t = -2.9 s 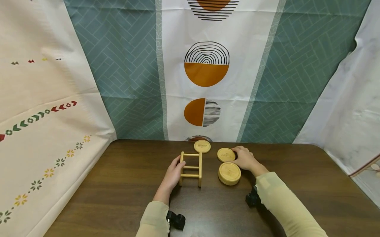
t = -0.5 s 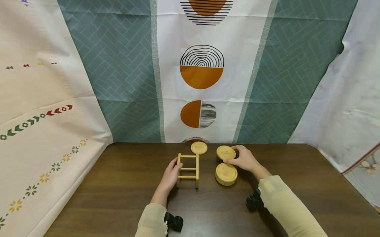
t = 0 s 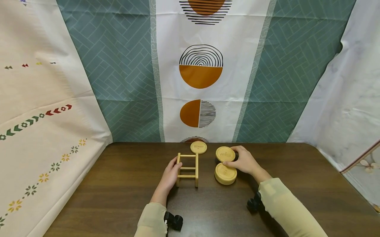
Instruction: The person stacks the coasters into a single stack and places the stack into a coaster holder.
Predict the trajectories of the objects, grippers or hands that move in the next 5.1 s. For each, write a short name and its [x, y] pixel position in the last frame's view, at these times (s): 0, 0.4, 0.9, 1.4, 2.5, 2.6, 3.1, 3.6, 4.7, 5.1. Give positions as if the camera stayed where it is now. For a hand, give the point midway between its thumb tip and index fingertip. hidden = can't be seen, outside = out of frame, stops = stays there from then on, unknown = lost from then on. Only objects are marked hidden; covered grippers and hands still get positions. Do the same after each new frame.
round bamboo coaster: [226, 154] [226, 154] [226, 154] [227, 156] [228, 162] [228, 162] [228, 165] [228, 167] stops
right hand: [225, 156] [225, 156] [226, 156] [227, 158] [228, 164] [228, 165] [228, 167] [228, 169] stops

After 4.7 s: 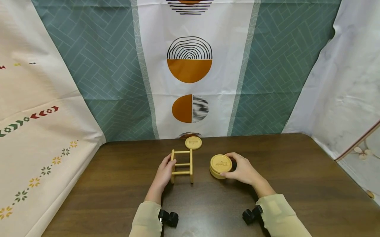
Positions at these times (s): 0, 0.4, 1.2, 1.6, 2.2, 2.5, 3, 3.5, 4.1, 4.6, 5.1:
right hand: [221, 165] [220, 165] [220, 164] [220, 164] [220, 164] [219, 162] [215, 156] [210, 155] [200, 152] [195, 152] [192, 150]

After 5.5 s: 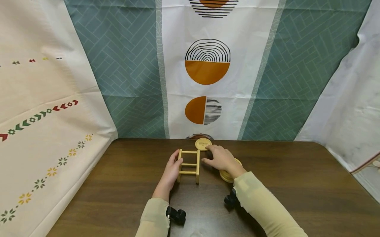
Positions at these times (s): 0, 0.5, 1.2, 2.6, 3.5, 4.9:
round bamboo coaster: [203, 144] [203, 144] [203, 144] [206, 154] [207, 157] [208, 154]

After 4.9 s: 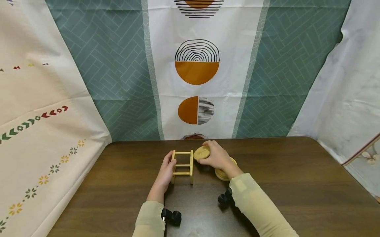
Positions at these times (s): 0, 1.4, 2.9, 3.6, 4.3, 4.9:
round bamboo coaster: [202, 153] [208, 153] [222, 158] [227, 161] stops
right hand: [199, 152] [205, 153] [219, 160] [224, 163] stops

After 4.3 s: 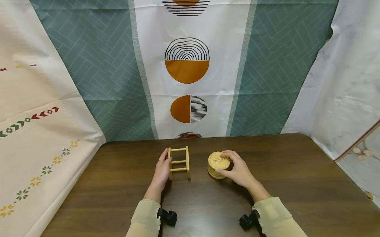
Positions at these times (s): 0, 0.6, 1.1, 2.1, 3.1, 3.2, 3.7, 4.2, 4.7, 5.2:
left hand: [166, 153] [169, 150] [179, 149] [205, 151] [206, 157] [205, 157] [208, 162] stops
right hand: [216, 164] [217, 162] [218, 159] [220, 156] unknown

